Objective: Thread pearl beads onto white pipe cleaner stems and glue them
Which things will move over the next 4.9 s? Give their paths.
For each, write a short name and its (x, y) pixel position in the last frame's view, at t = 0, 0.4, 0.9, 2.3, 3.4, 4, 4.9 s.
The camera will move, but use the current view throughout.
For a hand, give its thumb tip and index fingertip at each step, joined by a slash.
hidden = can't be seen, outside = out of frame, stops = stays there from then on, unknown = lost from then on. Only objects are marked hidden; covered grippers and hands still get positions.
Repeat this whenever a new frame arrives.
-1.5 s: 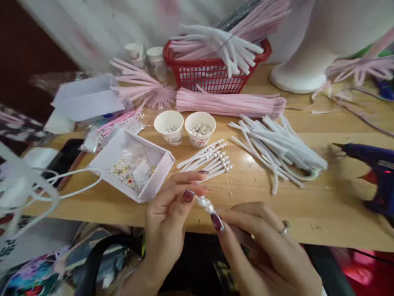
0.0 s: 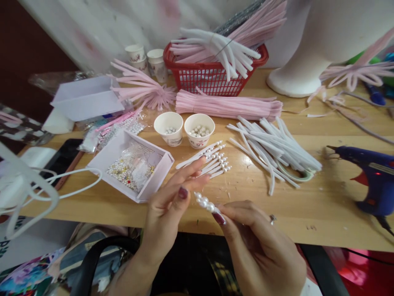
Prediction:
white pipe cleaner with pearl tips: (215, 211) (218, 208) (217, 211) (220, 226) (223, 231) stops
left hand: (184, 186)/(207, 183) (210, 206)/(207, 183) (207, 203)/(211, 190) (209, 203)/(216, 199) (206, 216)/(218, 220) (198, 212)/(215, 218) (211, 209)/(227, 213)
right hand: (217, 214)/(215, 218) (219, 208)/(213, 210) (216, 214)/(207, 210) (213, 210)/(210, 217) (215, 223)/(203, 233) (214, 226)/(205, 231) (224, 221)/(213, 230)

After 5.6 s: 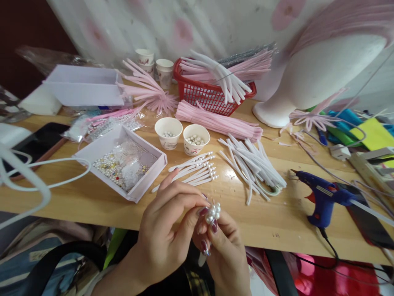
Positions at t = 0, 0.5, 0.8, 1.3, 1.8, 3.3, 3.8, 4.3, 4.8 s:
white pipe cleaner with pearl tips: (210, 227) (213, 232) (214, 238) (212, 241) (211, 239) (186, 188) stops
left hand: (194, 204)/(209, 211) (194, 208)/(208, 213) (189, 207)/(205, 214) (185, 199)/(192, 211) (176, 191)/(178, 228) (155, 229)/(140, 244) (204, 238)/(206, 243) (267, 236)/(274, 230) (242, 191)/(243, 199)
right hand: (211, 223)/(201, 236) (220, 232)/(213, 260) (221, 224)/(225, 246) (212, 217)/(222, 237) (212, 213)/(219, 232) (204, 206)/(200, 187) (202, 283)/(201, 249) (385, 295)/(355, 268) (375, 278)/(357, 254)

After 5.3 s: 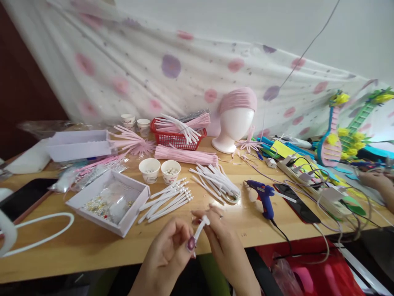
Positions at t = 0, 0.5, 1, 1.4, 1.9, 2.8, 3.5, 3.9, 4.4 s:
folded white pipe cleaner: (199, 229) (171, 226) (173, 212) (175, 208) (175, 211) (162, 212) (157, 213) (160, 211) (183, 206)
left hand: (197, 237)/(190, 246) (164, 218)/(167, 216) (163, 202)/(162, 198) (160, 196)/(153, 193) (177, 216)/(174, 210) (146, 201)/(138, 201) (141, 191)/(139, 189) (150, 185)/(147, 184) (181, 182)/(180, 188)
right hand: (204, 221)/(190, 218) (170, 233)/(168, 236) (180, 211)/(177, 218) (185, 222)/(180, 224) (182, 223)/(177, 227) (178, 226)/(179, 237) (172, 230)/(174, 240) (171, 230)/(177, 243) (184, 210)/(173, 215)

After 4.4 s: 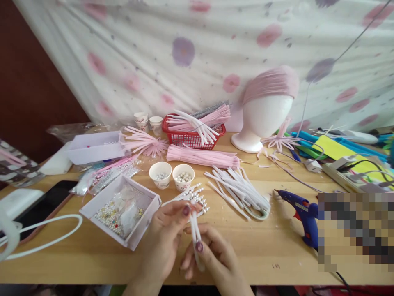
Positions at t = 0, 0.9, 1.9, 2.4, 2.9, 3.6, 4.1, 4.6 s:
folded white pipe cleaner: (195, 234) (218, 232) (219, 234) (218, 239) (228, 243) (227, 250) (226, 251) (221, 246)
large pearl bead: hidden hidden (200, 178) (186, 200) (181, 206) (185, 209) (183, 212) (189, 218)
left hand: (192, 204)/(192, 207) (195, 173)/(190, 166) (200, 175)/(191, 174) (185, 201)/(188, 195) (181, 202)/(183, 204) (186, 207)/(186, 207) (185, 208)/(184, 210) (192, 215)/(189, 215)
right hand: (196, 241)/(184, 238) (222, 224)/(213, 230) (220, 224)/(215, 235) (215, 225)/(210, 234) (205, 220)/(202, 234) (205, 229)/(203, 235) (204, 228)/(204, 237) (201, 224)/(200, 233)

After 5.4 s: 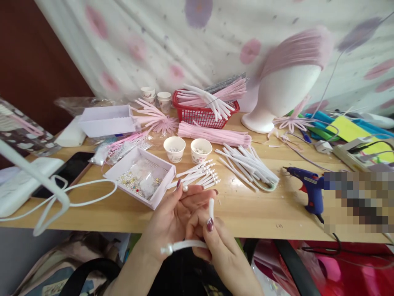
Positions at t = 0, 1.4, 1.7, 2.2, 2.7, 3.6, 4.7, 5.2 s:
folded white pipe cleaner: (196, 243) (207, 265) (205, 256) (222, 209) (224, 211) (228, 212) (225, 216) (225, 216)
large pearl bead: (169, 249) hidden (195, 284) (232, 184) (232, 186) (237, 188) (237, 197) (236, 197)
large pearl bead: (185, 188) (190, 201) (198, 204) (209, 190) (211, 190) (215, 191) (205, 195) (205, 196)
small pearl bead: hidden hidden hidden hidden hidden (200, 163) (202, 189) (202, 191)
left hand: (187, 182)/(199, 189) (194, 190)/(203, 215) (205, 192)/(212, 218) (176, 146)/(184, 147) (187, 157)/(185, 152) (209, 154)/(198, 156) (207, 182)/(204, 186) (205, 184)/(203, 187)
right hand: (202, 215)/(188, 251) (194, 213)/(200, 272) (196, 207)/(203, 260) (216, 196)/(209, 206) (220, 197)/(209, 204) (221, 194)/(211, 200) (212, 199)/(210, 214) (211, 199)/(211, 213)

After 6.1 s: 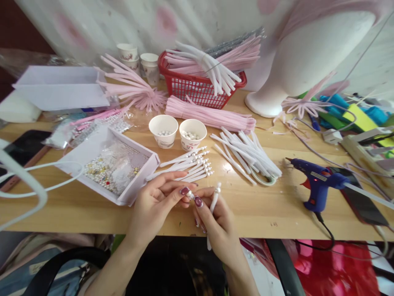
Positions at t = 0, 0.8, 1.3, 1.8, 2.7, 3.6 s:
folded white pipe cleaner: (210, 215) (203, 212) (191, 227) (191, 225) (193, 229) (194, 224)
large pearl bead: (217, 190) (208, 195) (187, 202) (187, 201) stops
large pearl bead: (191, 196) (188, 196) (173, 225) (175, 223) (177, 229) (177, 221)
small pearl bead: (188, 193) (184, 193) (167, 224) (169, 222) (170, 228) (171, 221)
small pearl bead: hidden hidden (182, 189) (181, 190) (185, 197) (188, 197)
left hand: (189, 183)/(188, 175) (184, 177)/(176, 176) (186, 178)/(184, 176) (188, 173)/(183, 189) (196, 184)/(185, 195) (193, 181)/(192, 195)
right hand: (198, 197)/(191, 201) (206, 196)/(192, 203) (191, 209)/(191, 227) (191, 207)/(188, 222) (194, 209)/(191, 227) (194, 206)/(190, 222)

